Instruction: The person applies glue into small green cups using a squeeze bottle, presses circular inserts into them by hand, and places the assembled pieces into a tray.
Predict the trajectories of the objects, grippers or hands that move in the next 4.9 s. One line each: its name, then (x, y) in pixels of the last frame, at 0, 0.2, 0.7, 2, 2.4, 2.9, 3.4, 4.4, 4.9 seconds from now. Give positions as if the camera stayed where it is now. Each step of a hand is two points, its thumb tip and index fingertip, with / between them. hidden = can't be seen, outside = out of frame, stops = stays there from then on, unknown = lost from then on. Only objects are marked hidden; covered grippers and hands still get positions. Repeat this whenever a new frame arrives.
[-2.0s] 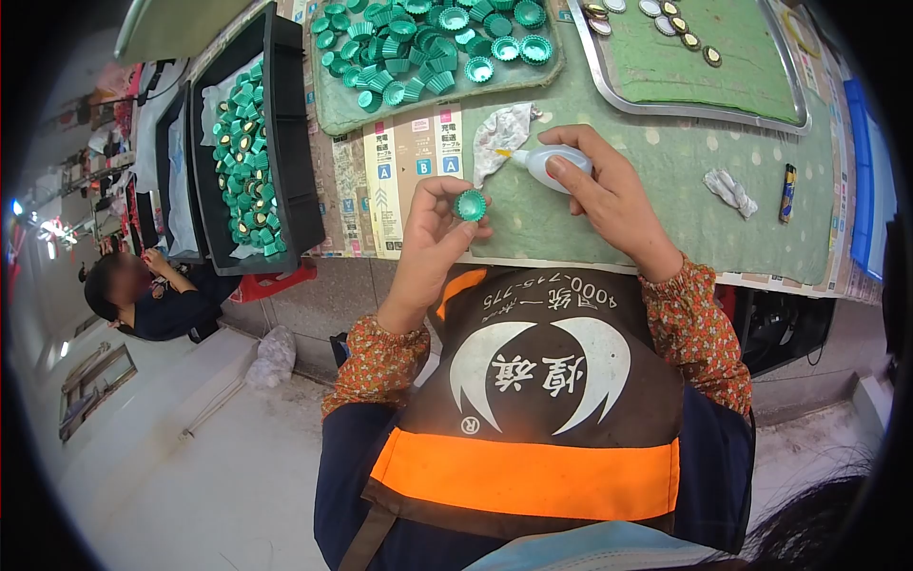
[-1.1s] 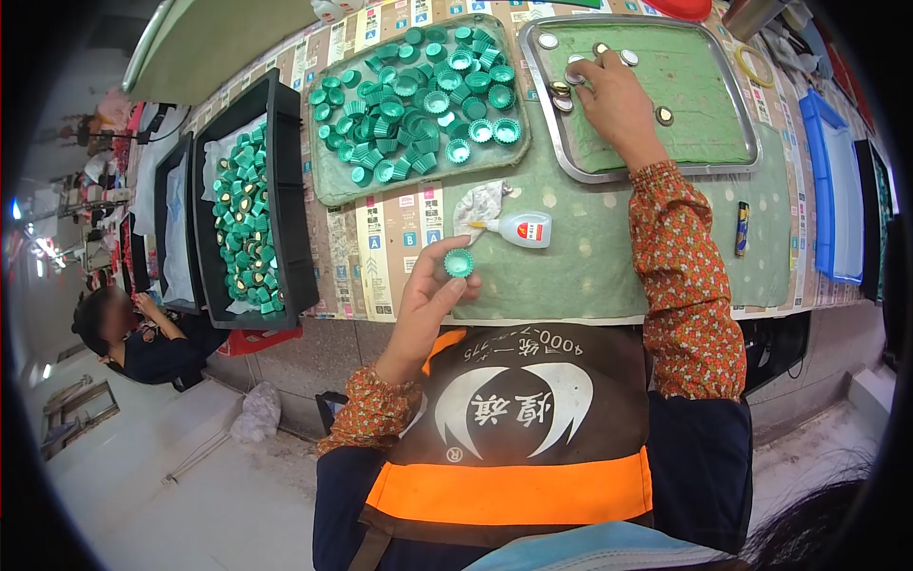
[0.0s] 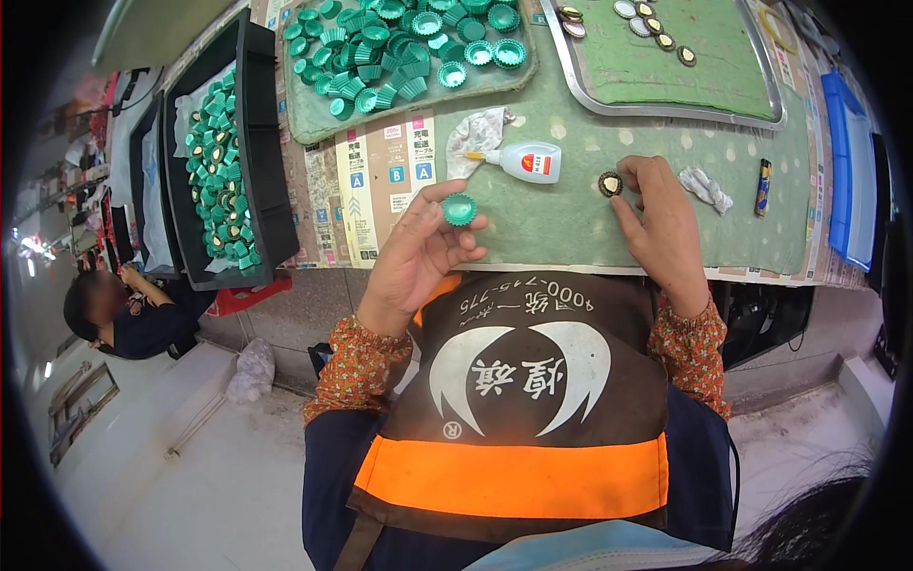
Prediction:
green fluted cup: (458, 210) (460, 209) (466, 212) (485, 230) (487, 234) (489, 240) (493, 238) (257, 198) hidden
round brown and gold insert: (611, 184) (611, 184) (612, 184) (497, 233) (496, 234) (498, 239) (494, 242) (259, 199) hidden
left hand: (431, 208)/(459, 183) (434, 210)/(458, 183) (452, 222)/(472, 187) (468, 223)/(499, 212) (470, 226)/(501, 216) (477, 230)/(504, 219) (493, 239)/(492, 222) (257, 192)/(251, 186) (298, 145)/(284, 127)
right hand: (621, 202)/(627, 170) (620, 202)/(626, 171) (618, 200)/(624, 172) (515, 258)/(509, 224) (517, 258)/(508, 225) (517, 261)/(504, 227) (509, 260)/(508, 229) (531, 226)/(529, 215) (547, 196)/(545, 170)

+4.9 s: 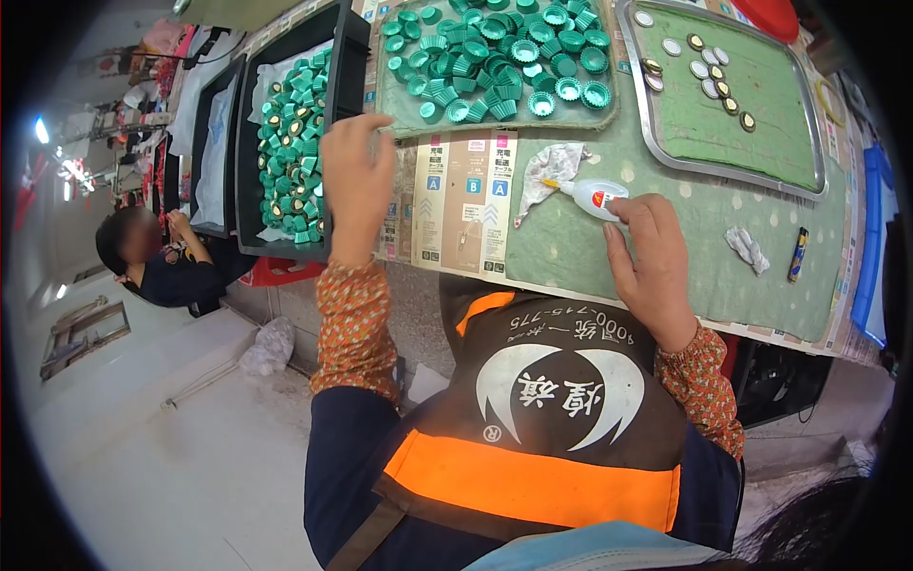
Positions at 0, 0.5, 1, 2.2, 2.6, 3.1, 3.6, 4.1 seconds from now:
glue squeeze bottle: (598, 198) (584, 195) (618, 203) (623, 273) (608, 293) (605, 292) (621, 268) (608, 220)
green fluted cup: (431, 111) (422, 109) (514, 182) (548, 236) (549, 242) (551, 247) (537, 241) (519, 232)
left hand: (389, 137)/(379, 117) (431, 111)/(409, 101) (492, 176)/(512, 157) (533, 238)/(560, 219) (537, 248)/(557, 220) (541, 254)/(560, 225) (521, 238)/(547, 234) (519, 253)/(517, 217)
right hand: (613, 232)/(616, 208) (590, 218)/(586, 173) (592, 214)/(601, 184) (603, 285)/(617, 244) (586, 300)/(600, 267) (584, 296)/(596, 269) (604, 269)/(616, 247) (603, 225)/(605, 204)

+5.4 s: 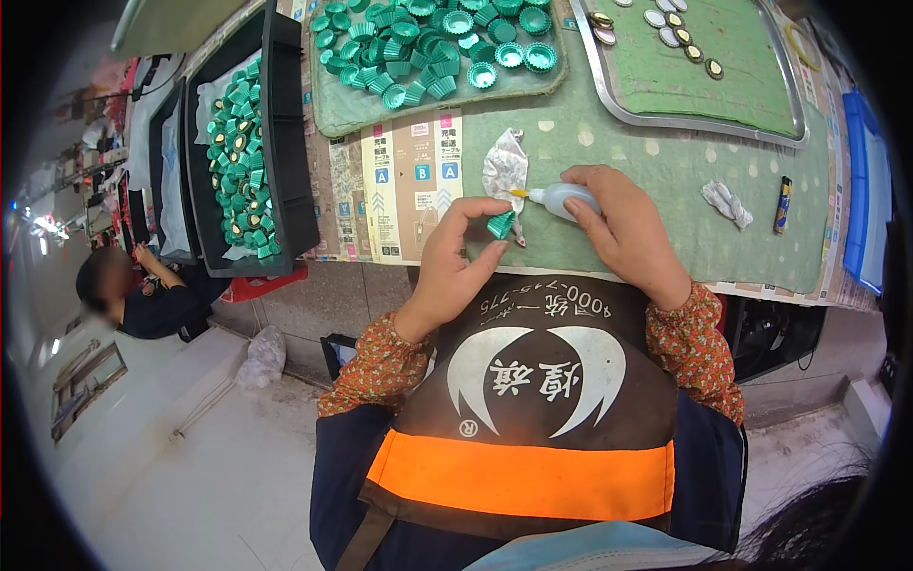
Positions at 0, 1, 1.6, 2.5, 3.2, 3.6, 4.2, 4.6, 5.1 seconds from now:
green fluted cup: (501, 224) (468, 201) (502, 213) (509, 226) (513, 235) (517, 238) (514, 242) (518, 246) (520, 250)
round brown and gold insert: (603, 36) (622, 54) (626, 171) (537, 232) (524, 239) (527, 242) (521, 249) (519, 251) (521, 256)
left hand: (501, 248)/(502, 210) (456, 211)/(472, 183) (490, 221)/(507, 191) (494, 231)/(518, 204) (504, 239)/(524, 212) (509, 241)/(530, 213) (515, 247)/(519, 227) (517, 249)/(517, 229) (514, 251)/(515, 236)
right hand: (575, 204)/(574, 179) (633, 54)/(626, 45) (638, 184)/(651, 160) (549, 253)/(545, 213) (541, 263)/(533, 222) (540, 266)/(535, 227) (533, 269)/(536, 244) (531, 257)/(537, 237) (527, 262)/(540, 251)

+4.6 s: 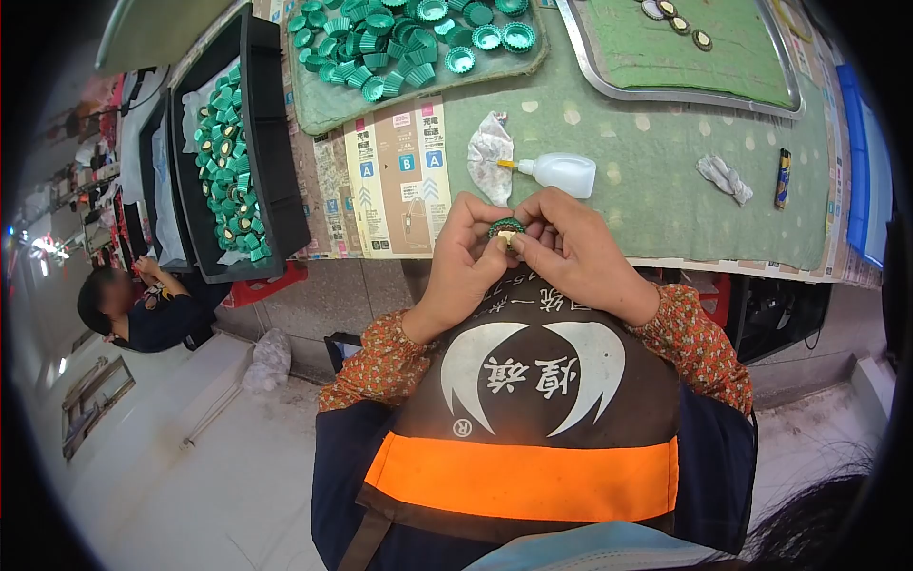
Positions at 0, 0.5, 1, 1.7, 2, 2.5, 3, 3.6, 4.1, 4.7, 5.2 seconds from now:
glue squeeze bottle: (562, 173) (562, 173) (562, 173) (562, 173) (562, 173) (546, 175) (561, 162) (580, 171) (569, 189) (569, 214) (575, 220)
green fluted cup: (506, 231) (509, 236) (517, 216) (479, 219) (247, 204) hidden hidden hidden hidden hidden hidden
round brown and gold insert: (506, 237) (509, 242) (519, 217) (478, 222) (247, 203) hidden hidden hidden hidden hidden hidden
green fluted cup: (372, 89) (372, 89) (372, 89) (372, 89) (372, 89) (387, 90) (403, 92) (376, 82) (526, 230) (537, 233) (518, 229)
left hand: (506, 235)/(504, 214) (503, 237)/(503, 221) (518, 245)/(519, 196) (475, 222)/(482, 202) (247, 202)/(236, 191) (398, 97)/(387, 75) (416, 94)/(404, 81) (358, 62)/(359, 60) (528, 243)/(533, 230) (542, 257)/(540, 210) (518, 249)/(519, 214)
right hand: (521, 242)/(525, 222) (516, 248)/(530, 235) (525, 220)/(536, 220) (529, 233)/(525, 226) (562, 217)/(558, 205) (559, 199)/(547, 149) (569, 190)/(562, 143) (564, 192)/(565, 150) (543, 210)/(544, 174) (547, 238)/(556, 195) (552, 241)/(560, 190)

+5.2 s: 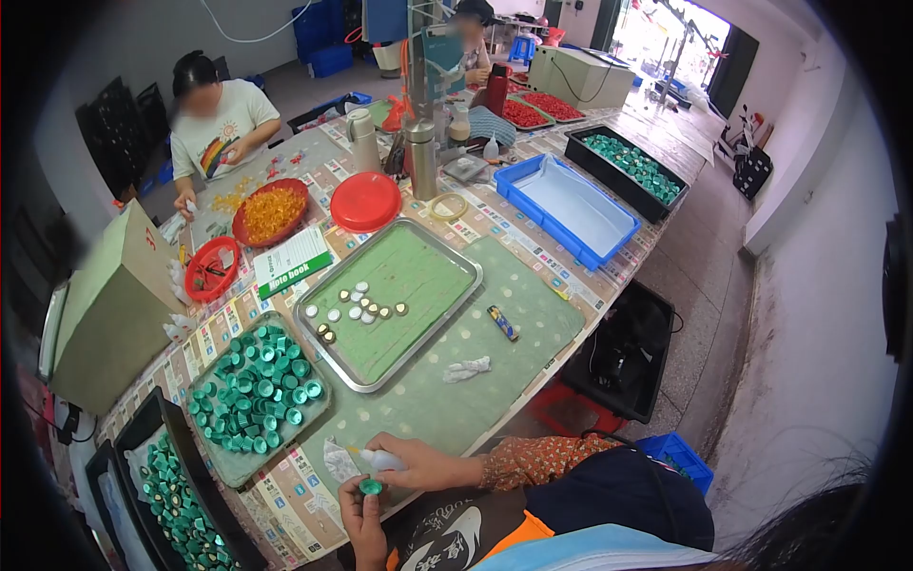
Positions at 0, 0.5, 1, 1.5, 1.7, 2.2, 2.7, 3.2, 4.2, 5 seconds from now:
glue squeeze bottle: (384, 461) (381, 462) (399, 483) (396, 492) (398, 492) (398, 488) (385, 456) (374, 454) stops
green fluted cup: (371, 487) (347, 495) (359, 498) (366, 498) (368, 498) (367, 502) (349, 506) (342, 501) (341, 498) (349, 496)
round brown and gold insert: (401, 308) (401, 308) (401, 308) (401, 308) (401, 308) (401, 308) (401, 308) (401, 308) (399, 302) (403, 420)
left hand: (373, 494)/(364, 479) (338, 499)/(338, 477) (347, 508)/(349, 486) (351, 506)/(358, 485) (352, 505)/(360, 486) (351, 509)/(364, 495) (347, 512)/(338, 496) (345, 510)/(330, 492) (337, 506)/(330, 489) (335, 501)/(342, 485)
right hand: (380, 478)/(370, 453) (383, 476)/(367, 451) (394, 497)/(383, 480) (391, 505)/(381, 489) (394, 505)/(382, 490) (392, 500)/(383, 485) (377, 462)/(375, 452) (370, 456)/(363, 445) (399, 313)/(397, 304) (413, 423)/(398, 411)

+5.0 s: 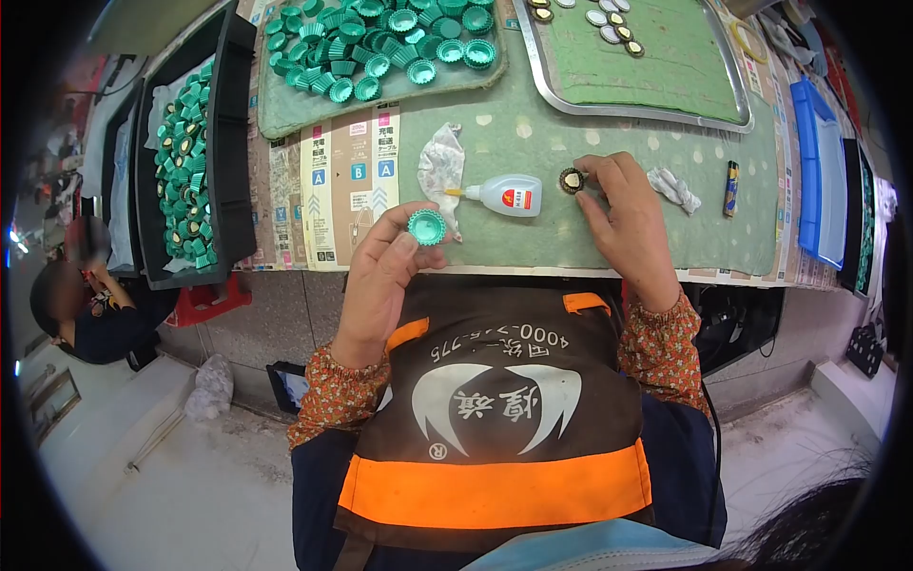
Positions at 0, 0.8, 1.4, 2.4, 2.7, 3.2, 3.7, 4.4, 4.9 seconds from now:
green fluted cup: (425, 227) (440, 237) (453, 246) (460, 253) stops
round brown and gold insert: (572, 180) (504, 225) (458, 254) (466, 260) (465, 262) (460, 264) (463, 263) stops
left hand: (406, 230)/(429, 206) (416, 242)/(446, 218) (438, 255)/(457, 225) (452, 263)/(465, 234) (458, 264)/(468, 235) (454, 266)/(463, 242) (462, 268)/(460, 242) (462, 262)/(460, 240) (464, 260)/(466, 242)
right hand: (588, 197)/(587, 168) (521, 245)/(520, 210) (474, 271)/(471, 240) (483, 279)/(477, 250) (480, 282)/(472, 251) (473, 278)/(474, 245) (476, 273)/(484, 254) (483, 253)/(483, 253) (473, 257)/(480, 254)

